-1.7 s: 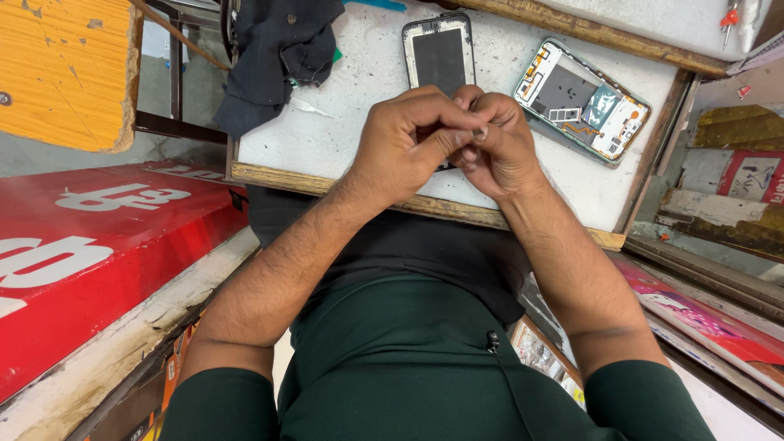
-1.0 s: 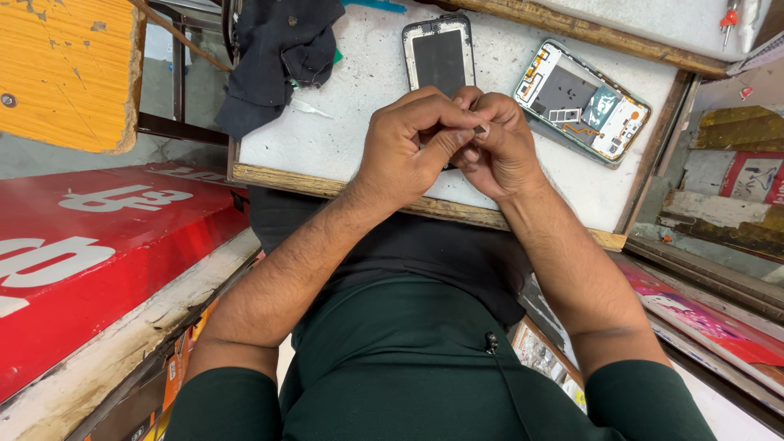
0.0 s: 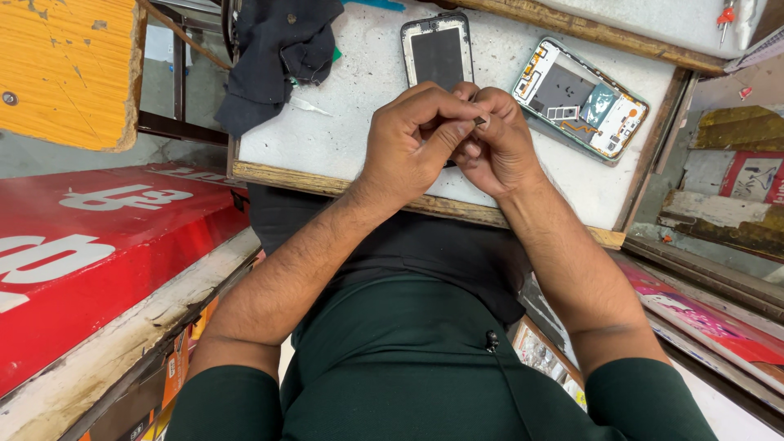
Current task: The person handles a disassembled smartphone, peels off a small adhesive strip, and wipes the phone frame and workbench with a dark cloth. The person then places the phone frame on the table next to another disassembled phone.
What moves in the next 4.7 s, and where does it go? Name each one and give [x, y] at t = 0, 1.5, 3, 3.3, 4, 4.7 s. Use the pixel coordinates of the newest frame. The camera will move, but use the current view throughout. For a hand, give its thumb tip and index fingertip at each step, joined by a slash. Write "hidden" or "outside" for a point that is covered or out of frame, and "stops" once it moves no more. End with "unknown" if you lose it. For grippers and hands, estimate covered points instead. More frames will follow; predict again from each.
phone frame with black panel: [439, 67] [439, 67] [439, 67] [439, 67] [486, 90] [575, 89]
dark cloth: [277, 59] [277, 59] [277, 59] [302, 19] [394, 60] [389, 104]
small adhesive strip: [480, 120] [438, 142] outside hidden hidden hidden
left hand: [468, 122]/[474, 119] [415, 155]/[430, 140] outside [318, 26]/outside [378, 94]/[378, 60] [374, 62]/[380, 32]
right hand: [483, 120]/[478, 118] [469, 121]/[470, 112] [539, 81]/[529, 80] [448, 110]/[467, 59] [485, 106]/[497, 24] [621, 52]/outside

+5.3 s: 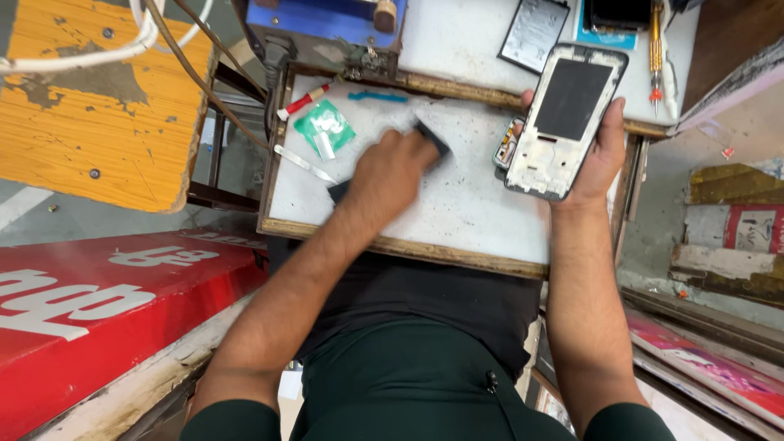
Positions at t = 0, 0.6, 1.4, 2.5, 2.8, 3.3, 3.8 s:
phone frame with black panel: [566, 123] [564, 127] [551, 131] [545, 131] [540, 132] [563, 128] [549, 136]
dark cloth: [423, 147] [428, 132] [293, 192] [289, 237] [366, 209] [367, 126] [316, 224]
silver tweezers: [306, 165] [306, 165] [306, 165] [323, 183] [360, 134] [446, 22] [446, 22]
left hand: [404, 157]/[421, 138] [441, 146]/[460, 127] [306, 150]/[287, 148] [311, 186]/[307, 178] [416, 119]/[411, 113] [464, 85]/[456, 63] [333, 150]/[306, 125]
right hand: [626, 101]/[568, 76] [622, 106]/[558, 90] [610, 108]/[547, 87] [601, 105]/[538, 87] [592, 103]/[532, 81] [625, 99]/[558, 78] [608, 112]/[546, 90]

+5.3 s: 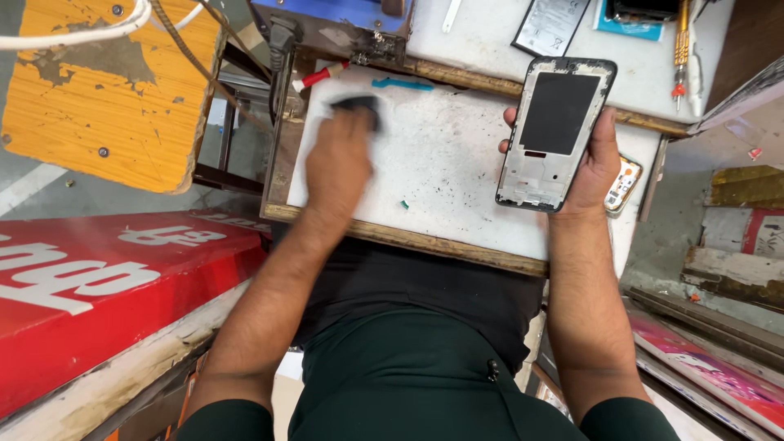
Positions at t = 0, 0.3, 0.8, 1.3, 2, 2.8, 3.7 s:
phone frame with black panel: [555, 135] [559, 133] [583, 128] [596, 123] [575, 127] [577, 126] [585, 126]
dark cloth: [358, 115] [382, 113] [387, 100] [473, 122] [341, 146] [493, 228] [529, 283]
blue plastic pry tool: [402, 85] [424, 89] [494, 97] stops
left hand: [357, 147]/[358, 113] [372, 136]/[381, 104] [385, 133]/[398, 100] [453, 139]/[480, 120] [329, 150]/[341, 114] [463, 225]/[497, 210] [499, 282]/[516, 277]
right hand: [619, 109]/[552, 88] [623, 108]/[555, 89] [651, 109]/[583, 89] [665, 109]/[596, 87] [640, 110]/[576, 89] [645, 109]/[581, 81] [653, 113]/[590, 77]

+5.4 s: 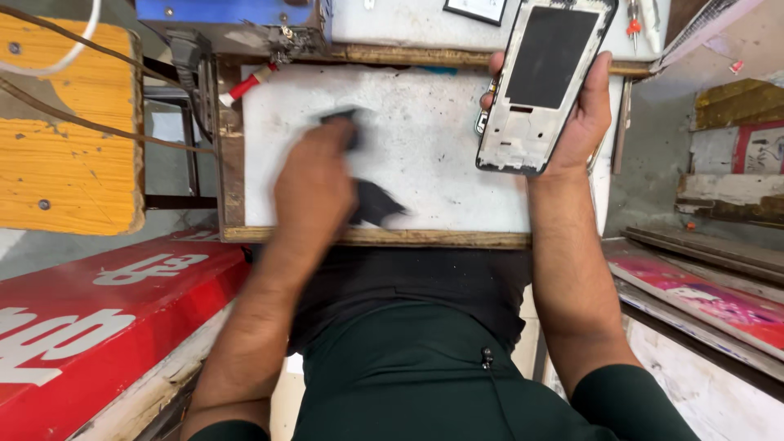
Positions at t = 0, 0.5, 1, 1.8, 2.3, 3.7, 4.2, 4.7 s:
phone frame with black panel: [545, 81] [552, 78] [549, 82] [543, 84] [540, 83] [518, 91] [486, 103] [479, 100]
dark cloth: [361, 184] [379, 170] [393, 136] [491, 300] [501, 288] hidden [409, 208] [424, 194]
left hand: [345, 172]/[352, 139] [377, 150]/[388, 122] [384, 121]/[388, 81] [463, 305]/[487, 305] [481, 288]/[494, 286] [408, 230]/[415, 219] [400, 177]/[400, 174] [426, 183]/[438, 159]
right hand: [612, 57]/[536, 41] [618, 55]/[544, 41] [619, 58]/[547, 37] [610, 58]/[539, 44] [608, 54]/[537, 44] [580, 59]/[508, 45] [542, 71]/[474, 51] [526, 87]/[498, 49]

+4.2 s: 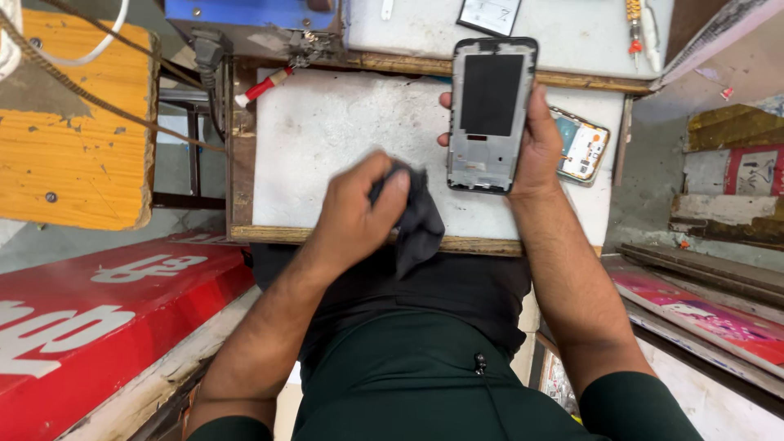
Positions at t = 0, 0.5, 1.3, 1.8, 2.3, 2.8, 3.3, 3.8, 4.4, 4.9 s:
phone frame with black panel: [491, 115] [487, 111] [505, 113] [493, 119] [508, 110] [503, 114] [509, 105] [482, 120] stops
dark cloth: [414, 214] [429, 202] [443, 179] [432, 174] [441, 175] [422, 245] [383, 197] [387, 193] [250, 110] [264, 131]
left hand: [407, 183]/[406, 180] [430, 191]/[443, 168] [438, 189]/[441, 169] [440, 186]/[439, 167] [440, 179]/[438, 164] [457, 185]/[461, 169] [403, 144]/[392, 124] [471, 216]/[485, 205] [260, 165]/[266, 122] [404, 187]/[397, 170]
right hand: [547, 87]/[482, 65] [532, 100]/[505, 64] [544, 112]/[527, 70] [529, 126]/[516, 75] [551, 115]/[539, 65] [544, 122]/[530, 73] [560, 92]/[526, 51] [536, 78]/[469, 72] [532, 82]/[469, 73] [537, 84]/[463, 65]

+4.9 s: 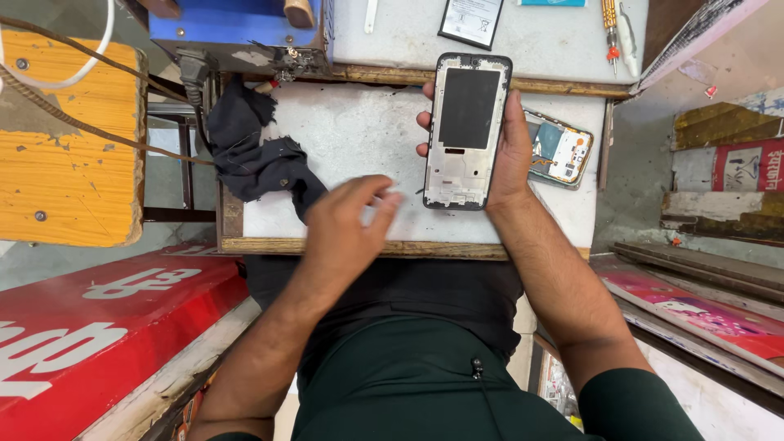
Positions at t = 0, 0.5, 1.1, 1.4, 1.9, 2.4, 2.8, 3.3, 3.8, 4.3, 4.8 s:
phone frame with black panel: [467, 131] [427, 131] [404, 177] [404, 177] [404, 177] [404, 177] [408, 184] [405, 186] [399, 194] [395, 201] [394, 202]
left hand: [395, 195]/[387, 178] [375, 172]/[373, 153] [349, 196]/[346, 169] [434, 328]/[449, 318] [468, 252]/[471, 221] [358, 186]/[350, 160] [361, 175]/[348, 176] [355, 181]/[357, 170] [375, 202]/[359, 160] [382, 208]/[358, 176] [380, 205]/[355, 176]
right hand: [521, 90]/[449, 73] [514, 101]/[478, 58] [485, 112]/[475, 90] [490, 110]/[480, 93] [496, 102]/[488, 89] [424, 184]/[415, 163] [419, 226]/[415, 186] [419, 228]/[413, 193] [419, 223]/[420, 168] [410, 220]/[415, 179] [409, 221]/[414, 178]

